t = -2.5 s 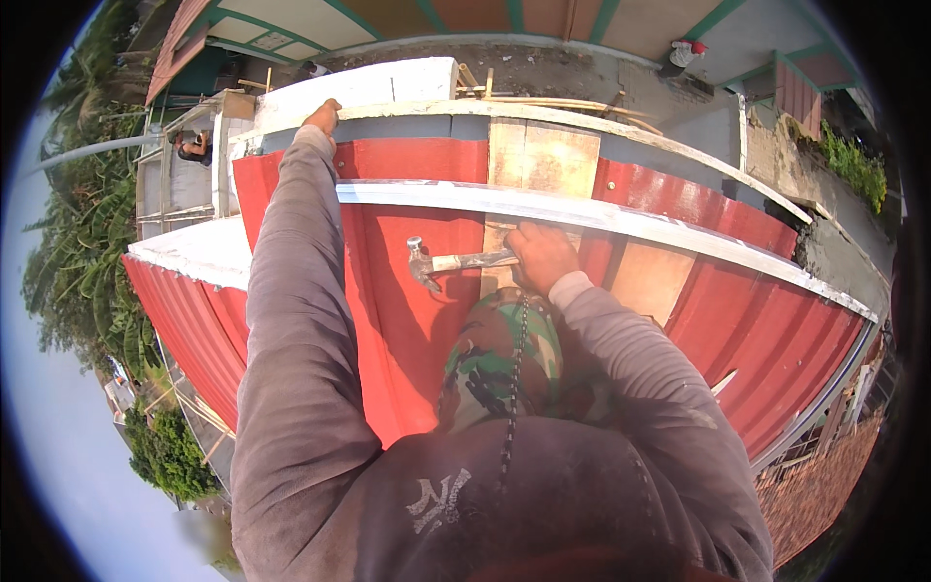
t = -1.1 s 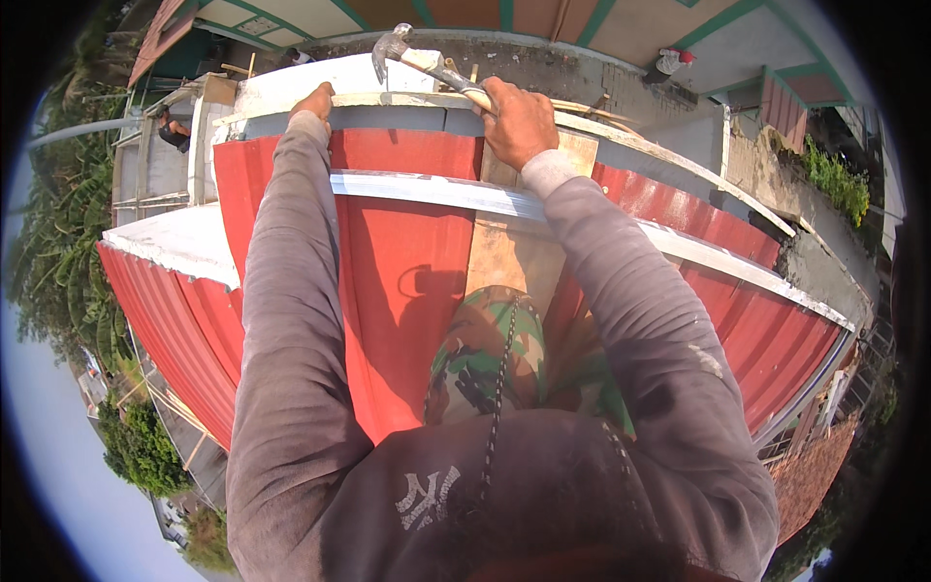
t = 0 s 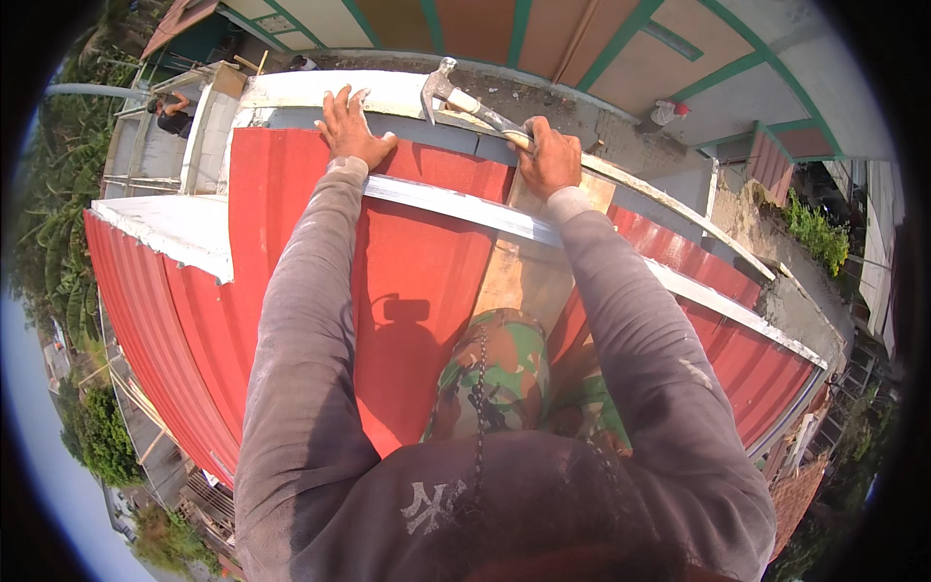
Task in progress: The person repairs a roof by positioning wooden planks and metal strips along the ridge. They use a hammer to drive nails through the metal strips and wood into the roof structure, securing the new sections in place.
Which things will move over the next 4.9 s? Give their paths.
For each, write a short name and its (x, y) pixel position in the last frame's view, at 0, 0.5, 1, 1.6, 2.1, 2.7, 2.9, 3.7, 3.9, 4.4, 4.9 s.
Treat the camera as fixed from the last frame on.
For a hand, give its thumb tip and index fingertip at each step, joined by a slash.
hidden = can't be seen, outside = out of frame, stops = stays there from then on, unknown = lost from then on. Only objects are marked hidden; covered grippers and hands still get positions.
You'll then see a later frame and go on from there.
claw hammer: (471, 106) (474, 108) (481, 97) (507, 228) (475, 270) (473, 275) (471, 276) (475, 273) (478, 276) (475, 276) (482, 279)
long narrow wooden plank: (582, 160) (586, 163) (587, 167) (516, 133) (527, 134) (554, 146) (633, 178) (648, 188) (621, 175) (591, 157) (529, 139)
left hand: (381, 131)/(363, 90) (367, 121)/(359, 96) (361, 122)/(352, 98) (366, 118)/(358, 97) (366, 112)/(364, 92) (364, 117)/(351, 96) (359, 118)/(345, 97) (375, 107)/(364, 86) (377, 106)/(366, 86) (374, 106)/(363, 88) (373, 116)/(353, 96)
right hand: (514, 145)/(529, 130) (514, 146)/(530, 132) (517, 141)/(533, 130) (532, 262)/(545, 251) (508, 281)/(520, 259) (505, 288)/(517, 269) (503, 289)/(515, 270) (505, 287)/(518, 268) stops

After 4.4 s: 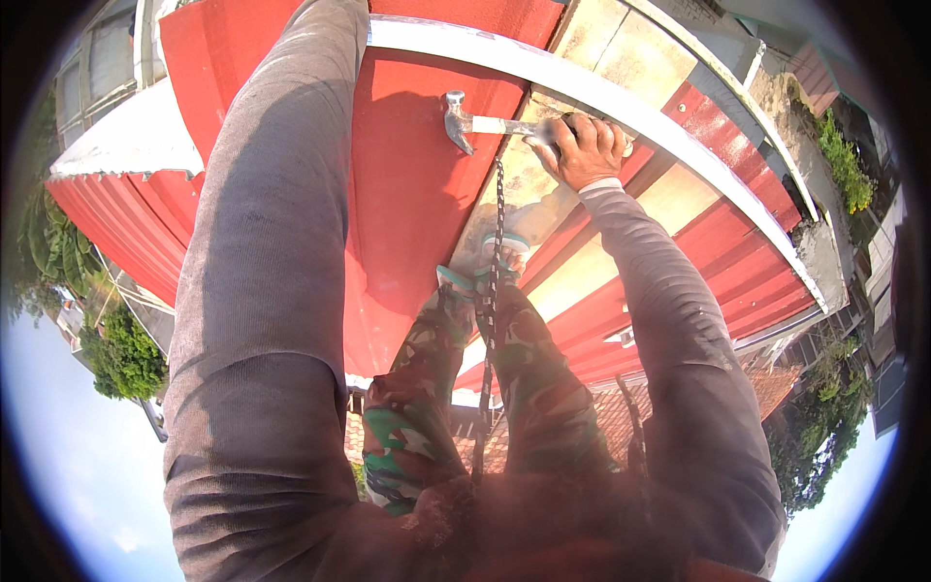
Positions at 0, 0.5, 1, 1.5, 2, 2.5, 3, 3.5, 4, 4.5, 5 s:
claw hammer: (499, 127) (507, 129) (507, 130) (504, 133) (503, 132) (507, 127) (516, 126) (504, 135) outside outside outside
long narrow wooden plank: (662, 17) outside outside outside outside outside outside outside outside outside outside
right hand: (540, 147)/(557, 126) (541, 145)/(560, 126) (540, 145)/(558, 127) (541, 148)/(556, 127) (539, 146)/(556, 126) (543, 148)/(556, 127) (561, 155)/(562, 132) (539, 180)/(549, 163) (492, 19)/outside outside outside

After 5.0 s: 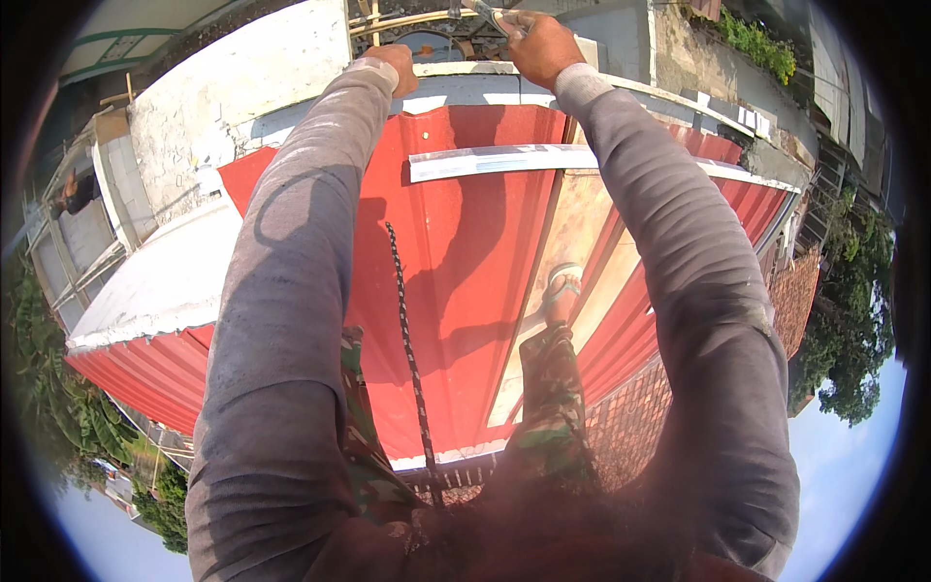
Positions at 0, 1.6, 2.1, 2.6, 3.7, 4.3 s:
claw hammer: (492, 16) (507, 19) (521, 14) hidden (485, 27) hidden
long narrow wooden plank: (502, 68) (506, 69) (520, 69) (525, 68) (505, 70) (522, 68)
right hand: (513, 32)/(513, 16) (519, 25)/(523, 15) (518, 21)/(528, 8) outside (515, 22)/(524, 16) outside

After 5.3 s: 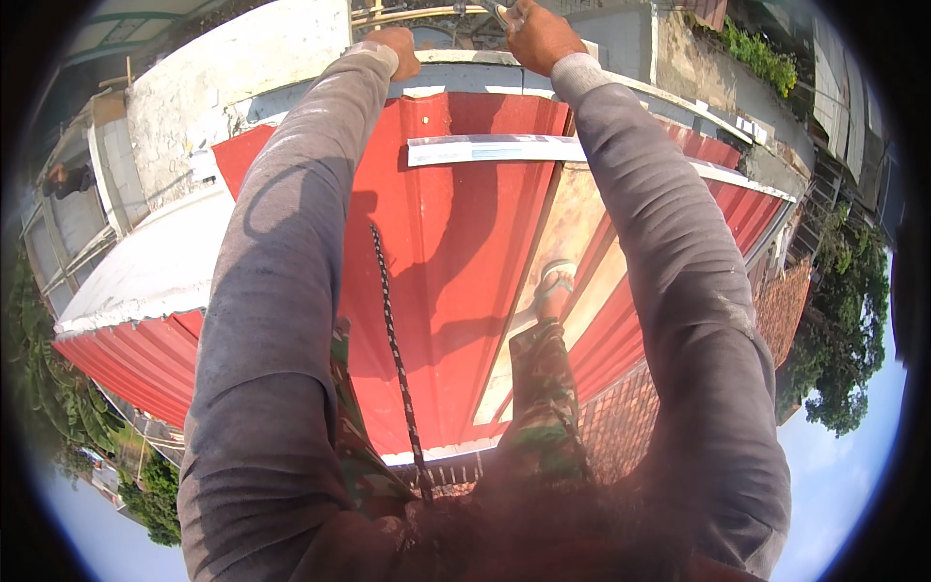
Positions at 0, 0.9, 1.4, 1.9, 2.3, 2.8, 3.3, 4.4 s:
claw hammer: (502, 15) (482, 15) (519, 4) (511, 7) (505, 9) (498, 12) (486, 31) (597, 224)
long narrow wooden plank: (502, 58) (496, 59) (523, 61) (522, 60) (524, 61) (490, 59) (556, 66) (579, 74)
right hand: (523, 22)/(532, 18) (515, 20)/(519, 11) outside (510, 1)/outside outside (510, 31)/(512, 23) (501, 74)/(513, 64) (606, 252)/(604, 248)

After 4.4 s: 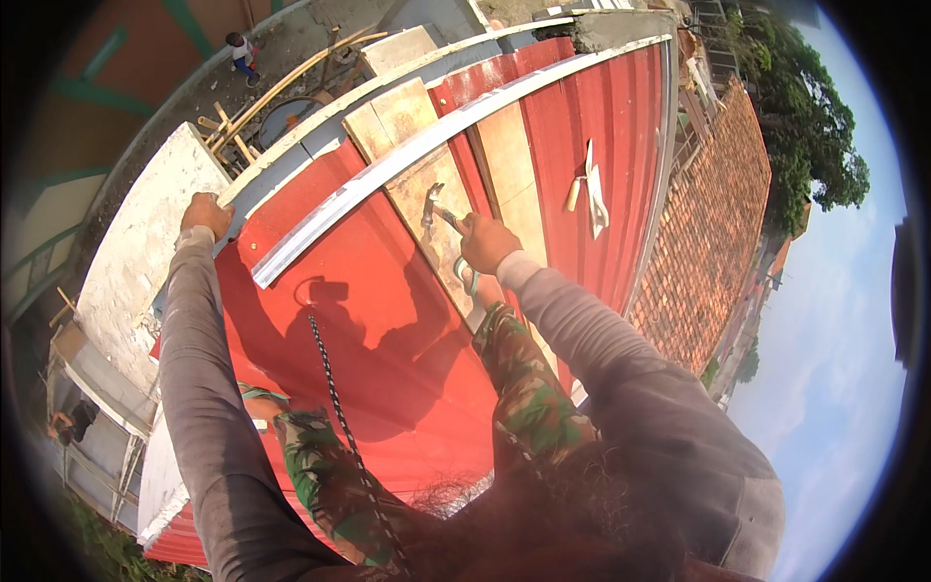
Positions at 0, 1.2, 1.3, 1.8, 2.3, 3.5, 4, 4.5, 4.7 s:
claw hammer: (447, 217) (451, 214) (449, 214) (449, 215) (453, 216) (533, 1) outside (524, 5) outside
long narrow wooden plank: (356, 97) (368, 84) (364, 85) (362, 88) (378, 81) stops
left hand: (228, 210)/(211, 202) (265, 170)/(245, 151) (275, 164)/(247, 147) (353, 130)/(302, 118) (368, 129)/(324, 117) stops
right hand: (468, 236)/(471, 231) (474, 242)/(472, 232) (472, 243)/(472, 232) (474, 244)/(474, 232) (475, 241)/(477, 233) (545, 7)/outside (537, 4)/outside stops

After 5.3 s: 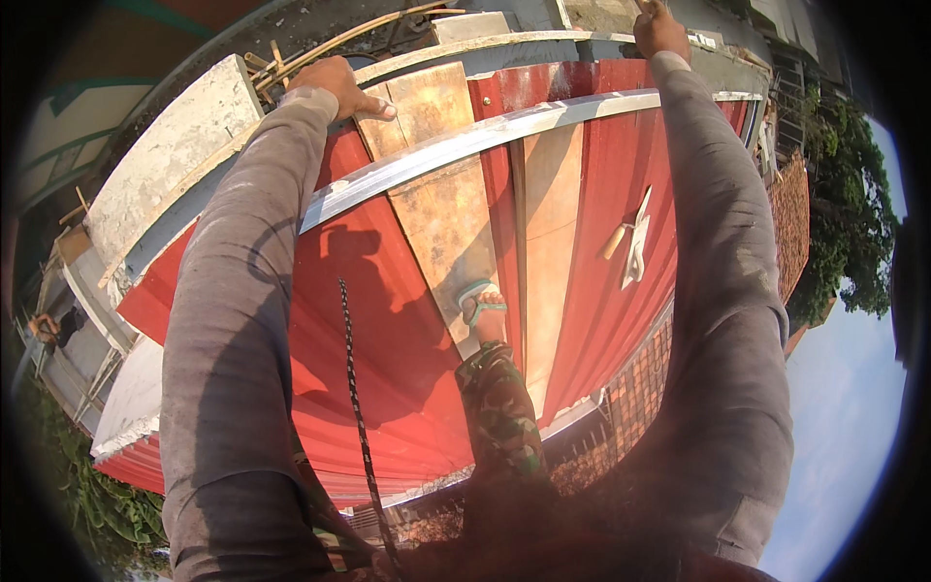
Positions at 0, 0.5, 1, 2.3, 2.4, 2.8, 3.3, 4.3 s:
claw hammer: (642, 6) (614, 18) (436, 252) (413, 261) (371, 230) (238, 85) (242, 65) (447, 257)
long narrow wooden plank: (415, 57) (385, 70) (302, 104) (317, 100) (316, 100) (296, 108) (294, 106) (308, 100)
left hand: (389, 113)/(336, 88) (394, 111)/(351, 95) (399, 108)/(362, 91) (211, 185)/(222, 159) (209, 189)/(223, 163) (211, 180)/(222, 166) (210, 183)/(211, 175) (214, 179)/(225, 159)
right hand: (645, 15)/(644, 14) (649, 80)/(653, 63) (480, 287)/(480, 266) (463, 283)/(454, 252) (451, 281)/(448, 245) (240, 95)/(239, 69) (220, 77)/(216, 60) (475, 273)/(487, 267)

